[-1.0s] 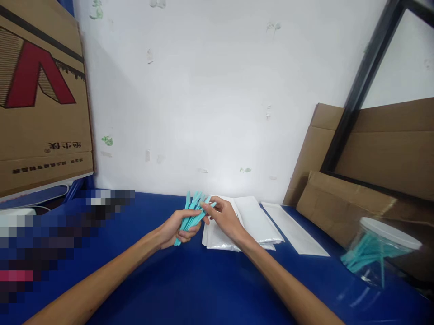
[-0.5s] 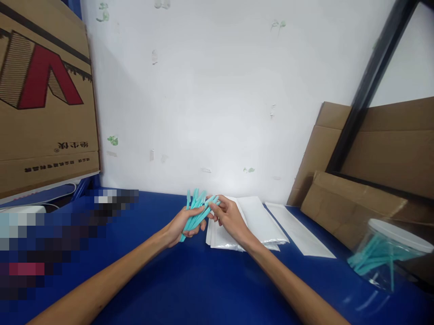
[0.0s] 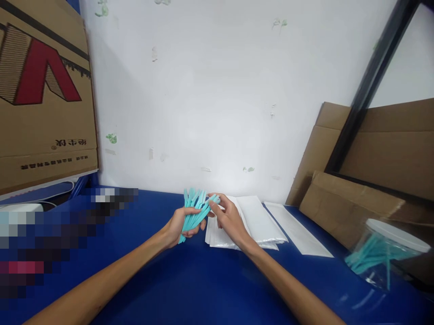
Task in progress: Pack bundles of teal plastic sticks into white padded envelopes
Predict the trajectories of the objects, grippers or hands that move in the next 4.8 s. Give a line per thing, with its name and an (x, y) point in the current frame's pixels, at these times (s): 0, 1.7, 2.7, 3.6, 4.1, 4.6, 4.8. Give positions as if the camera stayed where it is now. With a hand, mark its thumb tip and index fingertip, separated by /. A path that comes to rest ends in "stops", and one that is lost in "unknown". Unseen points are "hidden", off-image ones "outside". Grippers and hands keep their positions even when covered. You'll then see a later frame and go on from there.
bundle of teal plastic sticks: (195, 214) (191, 209) (185, 199) (189, 202) hidden hidden hidden
white padded envelope: (296, 229) (295, 227) (220, 202) (223, 204) (234, 208) (249, 177) (227, 199)
left hand: (201, 209)/(204, 222) (211, 211)/(191, 219) (176, 203)/(180, 203) (186, 208)/(193, 185) (207, 188)/(207, 163) (214, 193)/(211, 162) (222, 212)/(224, 195)
right hand: (211, 201)/(208, 196) (272, 210)/(288, 212) (219, 211)/(212, 197) (215, 212)/(207, 199) (207, 209)/(201, 197) (246, 178)/(251, 163) (227, 193)/(231, 175)

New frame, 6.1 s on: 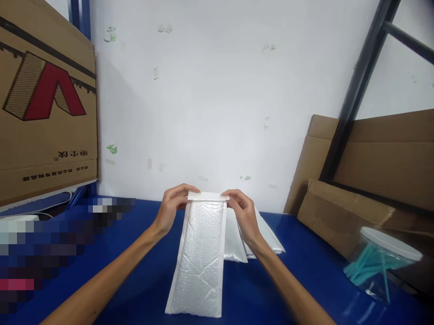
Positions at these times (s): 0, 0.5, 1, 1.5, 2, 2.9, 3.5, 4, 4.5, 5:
white padded envelope: (200, 255) (191, 262) (178, 261) (169, 264) (152, 264) (231, 217) (230, 227) (231, 225) stops
left hand: (191, 196)/(199, 194) (195, 201)/(200, 201) (192, 201)/(198, 208) (201, 206)/(202, 212) (206, 215)/(191, 223) (217, 186)/(214, 195) (224, 225)/(219, 211) (231, 228)/(223, 216) (222, 223)/(224, 216) (244, 265)/(236, 223)
right hand: (230, 197)/(223, 197) (224, 205)/(216, 199) (222, 211)/(207, 204) (215, 216)/(207, 211) (210, 217)/(206, 203) (229, 180)/(229, 186) (244, 212)/(246, 206) (246, 213)/(247, 208) stops

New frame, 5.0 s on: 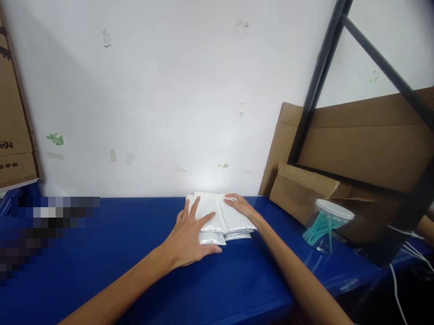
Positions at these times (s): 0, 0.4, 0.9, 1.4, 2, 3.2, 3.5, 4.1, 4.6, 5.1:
white padded envelope: (210, 212) (209, 211) (208, 208) (207, 208) (205, 207) (202, 207) (204, 208) (201, 207) stops
left hand: (221, 250)/(213, 212) (216, 244)/(210, 212) (211, 242)/(207, 209) (211, 241)/(206, 208) (205, 241)/(204, 207) (212, 225)/(205, 209) (213, 237)/(200, 206) (189, 203)/(189, 198) (165, 211)/(154, 205) (165, 211)/(154, 205)
right hand: (225, 200)/(226, 197) (225, 200)/(226, 197) (225, 201)/(225, 196) (224, 201)/(225, 195) (227, 201)/(227, 193) (240, 190)/(234, 195) (238, 191)/(232, 196) (244, 191)/(237, 192) (235, 205)/(234, 207) (235, 206)/(232, 205)

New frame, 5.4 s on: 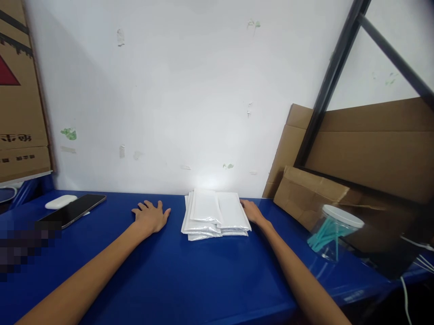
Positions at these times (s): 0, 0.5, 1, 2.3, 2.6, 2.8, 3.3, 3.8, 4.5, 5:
white padded envelope: (233, 210) (233, 210) (233, 210) (238, 211) (224, 236) (217, 241) (177, 196) (188, 202) (196, 198) (197, 202)
left hand: (169, 208)/(158, 201) (169, 209)/(159, 201) (169, 209)/(159, 201) (195, 200)/(194, 174) (190, 199)/(194, 184) (190, 194)/(194, 194) (146, 196)/(147, 200) (162, 213)/(160, 195) (165, 217)/(165, 208) (165, 223)/(171, 212)
right hand: (238, 206)/(236, 206) (238, 206)/(236, 207) (245, 191)/(241, 205) (222, 193)/(209, 205) (193, 219)/(186, 237) (194, 224)/(175, 256) (221, 189)/(208, 195) (223, 191)/(219, 199) (224, 189)/(218, 196) (225, 189)/(222, 198)

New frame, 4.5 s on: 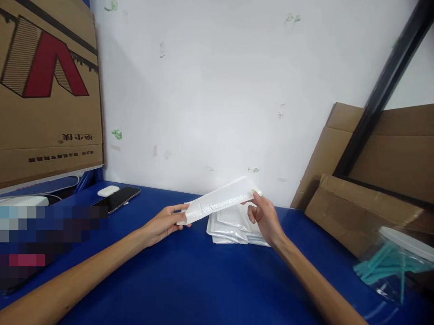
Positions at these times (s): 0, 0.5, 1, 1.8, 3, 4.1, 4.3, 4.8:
white padded envelope: (221, 200) (223, 204) (221, 207) (219, 209) (216, 210) (301, 210) (301, 216) (302, 232)
bundle of teal plastic sticks: hidden (188, 215) (185, 221) (186, 230) (176, 230) (186, 216) (185, 215) (181, 215)
left hand: (192, 214)/(191, 206) (193, 220)/(197, 210) (194, 232)/(202, 225) (196, 226)/(197, 228) (193, 228)/(189, 232) (182, 219)/(173, 226) (181, 213)/(171, 220) (173, 206)/(171, 197)
right hand: (254, 193)/(246, 200) (255, 194)/(249, 202) (251, 196)/(248, 205) (250, 196)/(248, 206) (249, 197)/(247, 210) (335, 204)/(344, 194) (336, 204)/(341, 195) (289, 216)/(288, 215)

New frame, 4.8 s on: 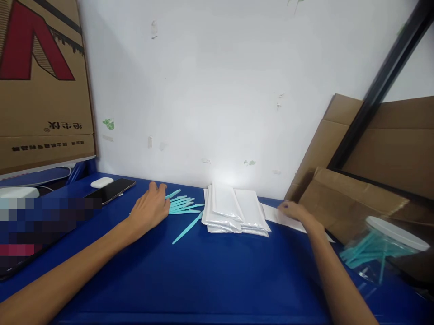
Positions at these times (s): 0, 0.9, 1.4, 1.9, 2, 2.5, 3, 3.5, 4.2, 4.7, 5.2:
white padded envelope: (293, 221) (295, 226) (305, 233) stops
bundle of teal plastic sticks: (176, 206) (180, 208) (180, 205) (179, 205) (179, 206) (178, 210) (171, 225) stops
white padded envelope: (251, 209) (251, 209) (249, 208) (255, 210) (257, 210) (257, 210) (265, 193) (249, 196) (223, 186) (227, 190) (227, 192)
left hand: (168, 197)/(166, 189) (190, 215)/(183, 204) (181, 210)/(179, 206) (178, 205)/(172, 210) (178, 205)/(172, 209) (178, 199)/(173, 207) (188, 198)/(188, 197) (210, 186)/(209, 168) (197, 194)/(197, 189) (203, 209)/(209, 199) (202, 216)/(208, 209)
right hand: (282, 207)/(281, 206) (261, 192)/(265, 197) (246, 199)/(255, 203) (253, 199)/(256, 199) (249, 199)/(254, 201) (248, 203)/(253, 199) (265, 188)/(261, 182) (250, 196)/(240, 200) (257, 181)/(252, 190) (260, 178)/(255, 187) (258, 179)/(255, 191)

